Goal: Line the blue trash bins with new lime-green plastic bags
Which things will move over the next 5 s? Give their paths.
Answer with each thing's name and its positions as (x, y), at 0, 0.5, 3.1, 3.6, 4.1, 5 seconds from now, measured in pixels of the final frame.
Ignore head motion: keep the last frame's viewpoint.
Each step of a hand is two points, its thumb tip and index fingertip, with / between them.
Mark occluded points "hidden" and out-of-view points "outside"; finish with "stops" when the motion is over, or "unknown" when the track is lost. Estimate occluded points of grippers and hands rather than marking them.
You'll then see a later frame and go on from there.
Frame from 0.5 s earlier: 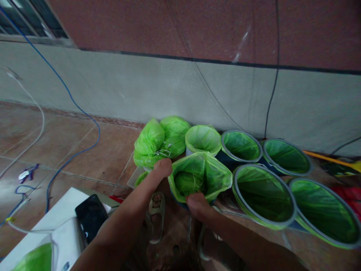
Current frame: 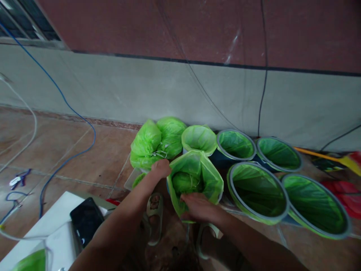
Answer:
right hand: (182, 222)/(181, 205) (190, 216)/(190, 216) (224, 190)/(223, 188) (226, 188)/(227, 190) (223, 168)/(221, 161) (189, 162)/(189, 165)

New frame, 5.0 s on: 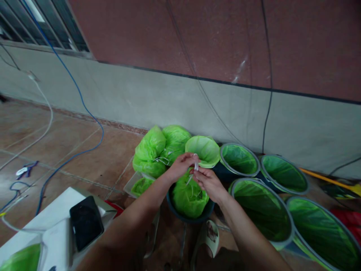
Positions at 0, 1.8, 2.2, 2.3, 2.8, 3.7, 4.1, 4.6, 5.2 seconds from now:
left hand: (199, 158)/(199, 162) (202, 177)/(203, 184) (197, 177)/(200, 179) (195, 177)/(202, 179) (203, 177)/(206, 177) (197, 171)/(197, 175) (200, 179)/(201, 177) (205, 182)/(205, 185) (204, 177)/(203, 182)
right hand: (192, 171)/(192, 174) (207, 167)/(206, 166) (204, 178)/(204, 183) (205, 175)/(202, 175) (199, 180)/(198, 178) (207, 169)/(208, 177) (202, 171)/(206, 183) (211, 163)/(203, 168) (206, 167)/(201, 175)

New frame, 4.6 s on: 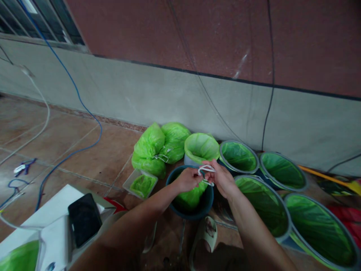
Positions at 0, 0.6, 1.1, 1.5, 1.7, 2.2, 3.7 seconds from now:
left hand: (204, 179)/(204, 182) (203, 175)/(202, 179) (200, 177)/(197, 176) (196, 178)/(197, 176) (195, 177)/(199, 176) (200, 171)/(200, 170) (190, 167)/(188, 154)
right hand: (210, 160)/(202, 165) (205, 164)/(200, 172) (197, 178)/(198, 179) (196, 182)/(198, 184) (196, 181)/(198, 184) (199, 173)/(200, 178) (197, 178)/(199, 183)

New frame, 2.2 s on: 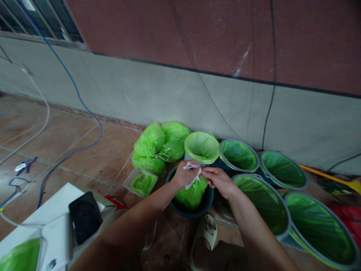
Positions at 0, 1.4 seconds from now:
left hand: (200, 170)/(200, 169) (190, 166)/(188, 153)

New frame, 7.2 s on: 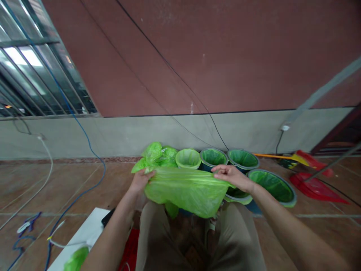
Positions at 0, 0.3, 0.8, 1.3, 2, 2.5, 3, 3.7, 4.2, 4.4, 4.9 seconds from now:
empty lime-green plastic bag: (187, 190) (180, 189) (178, 182) (177, 194) (182, 191) (188, 189) (203, 172) (219, 167) (214, 177) (214, 177) (211, 177)
left hand: (158, 173)/(156, 173) (147, 161)/(145, 163) (141, 159)/(137, 160) (142, 162)/(140, 164) (158, 170)/(158, 165) (182, 162)/(179, 172) (175, 183)/(173, 178) (199, 187)/(200, 186) (177, 180)/(176, 180) (173, 183)/(174, 180) (173, 185)/(170, 182)
right hand: (213, 176)/(211, 172) (214, 191)/(207, 179) (216, 174)/(215, 171) (215, 166)/(212, 165) (211, 183)/(211, 185) (182, 167)/(178, 163) (225, 136)/(228, 137) (242, 133)/(246, 134) (251, 146)/(254, 147) (253, 149)/(258, 149) (251, 151)/(255, 151)

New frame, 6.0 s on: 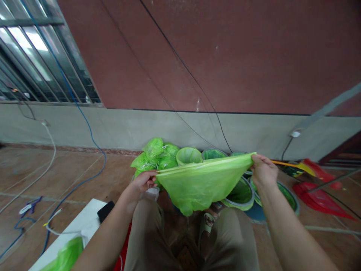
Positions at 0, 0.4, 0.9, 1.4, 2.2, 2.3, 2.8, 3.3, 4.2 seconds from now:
empty lime-green plastic bag: (203, 184) (204, 182) (199, 182) (186, 181) (184, 178) (183, 178) (181, 183) (182, 184) (166, 177)
right hand: (252, 154)/(255, 158) (226, 141)/(228, 143) (189, 161)/(187, 152) (212, 172)/(211, 175) (226, 163)/(222, 167) (228, 161)/(223, 165) (213, 152)/(212, 159) (188, 162)/(187, 160) (218, 172)/(214, 175)

